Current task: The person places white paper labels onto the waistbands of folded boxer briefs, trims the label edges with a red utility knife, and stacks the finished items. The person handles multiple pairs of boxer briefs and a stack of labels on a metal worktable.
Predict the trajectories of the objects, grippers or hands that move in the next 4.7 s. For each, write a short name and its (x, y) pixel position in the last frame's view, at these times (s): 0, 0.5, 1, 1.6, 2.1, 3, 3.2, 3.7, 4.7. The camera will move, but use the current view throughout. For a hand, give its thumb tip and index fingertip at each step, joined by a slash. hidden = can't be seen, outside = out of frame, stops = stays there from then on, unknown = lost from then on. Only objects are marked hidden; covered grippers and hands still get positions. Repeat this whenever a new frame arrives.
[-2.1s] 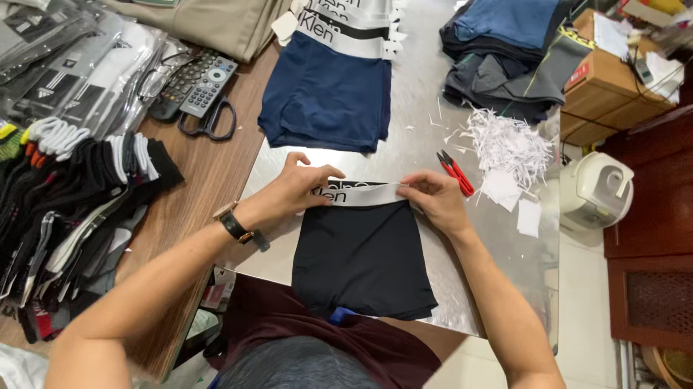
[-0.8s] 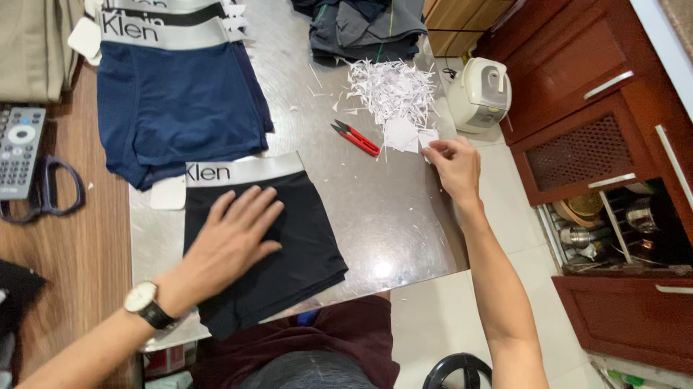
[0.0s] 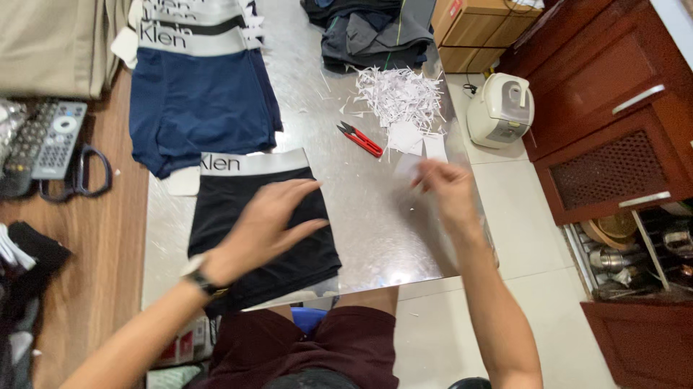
white paper label: (408, 166) (335, 197) (335, 199) (337, 203) (333, 189) (340, 199) (340, 198) (339, 198) (345, 198)
red thread snips: (361, 139) (365, 139) (386, 109) (359, 121) (381, 120) stops
left hand: (318, 228)/(315, 185) (336, 192)/(334, 191) (341, 195)/(339, 193) (339, 199)/(336, 196) (331, 185)/(330, 186) (335, 205)/(329, 202) (334, 199)/(328, 199) (335, 198)/(324, 201) (336, 207)/(332, 204)
right hand: (421, 164)/(414, 167) (367, 157)/(357, 156) (329, 100)/(315, 99) (344, 130)/(353, 122) (361, 143)/(365, 133) (361, 203)/(365, 202) (358, 199)/(366, 201) (355, 199)/(368, 205) (376, 187)/(368, 166)

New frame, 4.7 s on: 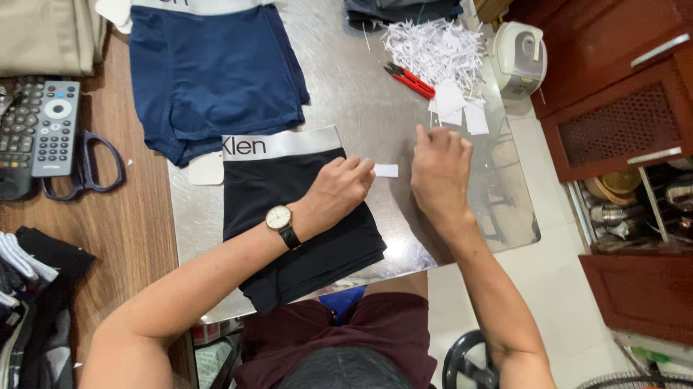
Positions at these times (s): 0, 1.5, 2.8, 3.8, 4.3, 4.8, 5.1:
white paper label: (383, 171) (385, 169) (388, 170) (381, 174) (381, 190) (366, 190) (387, 176)
left hand: (369, 180)/(363, 177) (375, 178)/(370, 171) (372, 187)/(375, 178) (378, 189)/(368, 178) (371, 198)/(370, 189) (370, 191)/(369, 188) (380, 180)/(385, 176)
right hand: (412, 156)/(403, 133) (395, 180)/(395, 172) (386, 172)/(398, 156) (386, 181)/(390, 171) (384, 198)/(389, 188) (486, 173)/(497, 153) (401, 177)/(399, 164)

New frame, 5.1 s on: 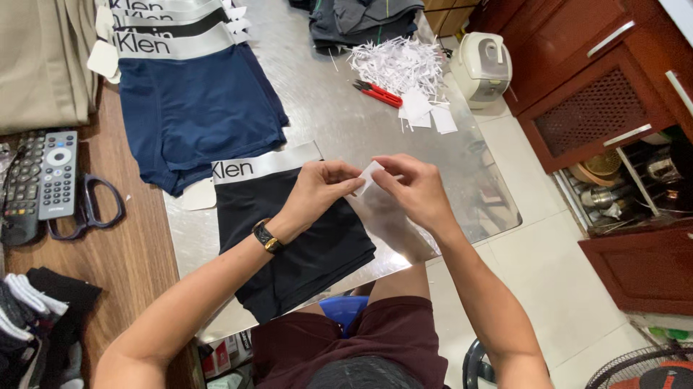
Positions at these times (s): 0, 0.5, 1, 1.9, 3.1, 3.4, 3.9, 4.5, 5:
white paper label: (367, 177) (363, 182) (363, 178) (289, 34) (316, 26) (316, 33) (327, 37) (334, 39) (337, 44)
red thread snips: (378, 93) (378, 93) (378, 93) (375, 77) (389, 63) (351, 71) (348, 94) stops
left hand: (360, 181)/(365, 177) (360, 180)/(362, 181) (364, 193)/(351, 180) (282, 38)/(281, 28) (313, 35)/(306, 9) (311, 35)/(312, 28) (325, 50)/(320, 35) (332, 56)/(325, 41) (335, 56)/(328, 44)
right hand: (380, 176)/(377, 165) (373, 165)/(369, 167) (371, 161)/(368, 164) (387, 75)/(387, 78) (407, 54)/(378, 65) (363, 61)/(337, 69) (359, 82)/(337, 95) stops

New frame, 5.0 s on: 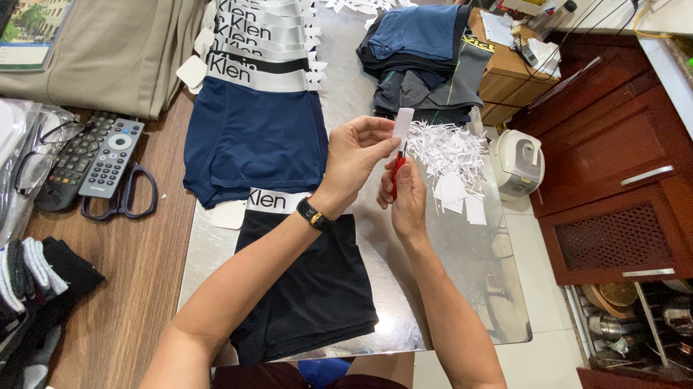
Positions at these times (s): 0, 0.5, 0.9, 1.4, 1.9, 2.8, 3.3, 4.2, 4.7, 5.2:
white paper label: (402, 129) (403, 129) (403, 130) (404, 128) (407, 133) (405, 138) (404, 142) (404, 148) (403, 148) (374, 114)
left hand: (397, 139)/(393, 126) (398, 140)/(394, 126) (398, 140)/(395, 128) (399, 141)/(395, 128) (403, 145)/(398, 134) (401, 136)/(403, 133) (400, 140)/(402, 141) (401, 145)/(402, 146) (399, 148)/(400, 146) (371, 111)/(375, 113)
right hand: (411, 166)/(386, 169) (410, 165)/(387, 169) (410, 164)/(388, 170) (410, 164)/(388, 169) (415, 161)/(393, 166) (415, 162)/(392, 170) (417, 159)/(394, 166) (417, 157)/(394, 161) (417, 154)/(397, 161) (398, 162)/(392, 181)

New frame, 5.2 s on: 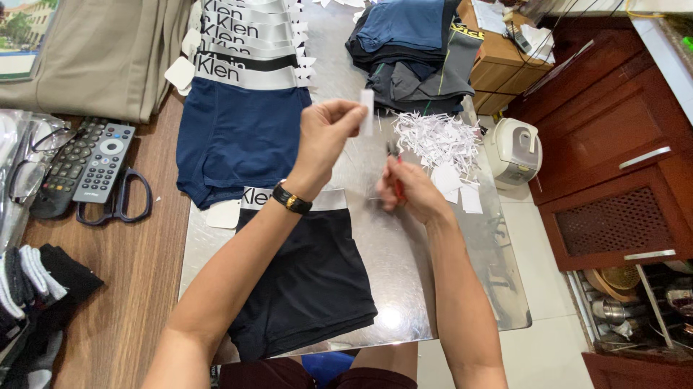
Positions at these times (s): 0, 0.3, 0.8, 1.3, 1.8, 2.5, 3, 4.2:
white paper label: (366, 112) (353, 94) (371, 104) (376, 111) (372, 103) (366, 100) (371, 107) (375, 114)
red thread snips: (395, 176) (374, 156) (454, 223) (424, 219) (408, 217) (382, 130) stops
left hand: (363, 109)/(367, 111) (350, 91)/(354, 91) (368, 101)/(371, 101) (372, 110)/(376, 108) (368, 101)/(373, 98) (361, 96)/(367, 95) (366, 105)/(371, 104) (371, 111)/(376, 109)
right hand: (392, 160)/(386, 179) (374, 144)/(363, 157) (487, 199)/(465, 242) outside (413, 197)/(404, 221) (395, 118)/(371, 125) (388, 122)/(362, 131) (391, 121)/(368, 134)

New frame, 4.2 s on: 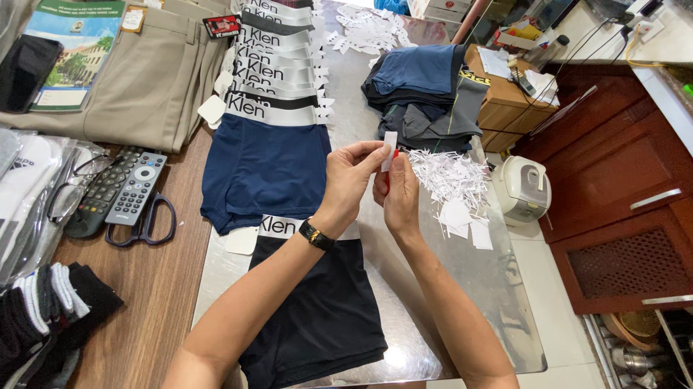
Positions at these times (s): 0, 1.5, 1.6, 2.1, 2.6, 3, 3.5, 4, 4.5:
white paper label: (389, 151) (376, 125) stops
left hand: (385, 148)/(389, 146) (376, 138)/(372, 119) stops

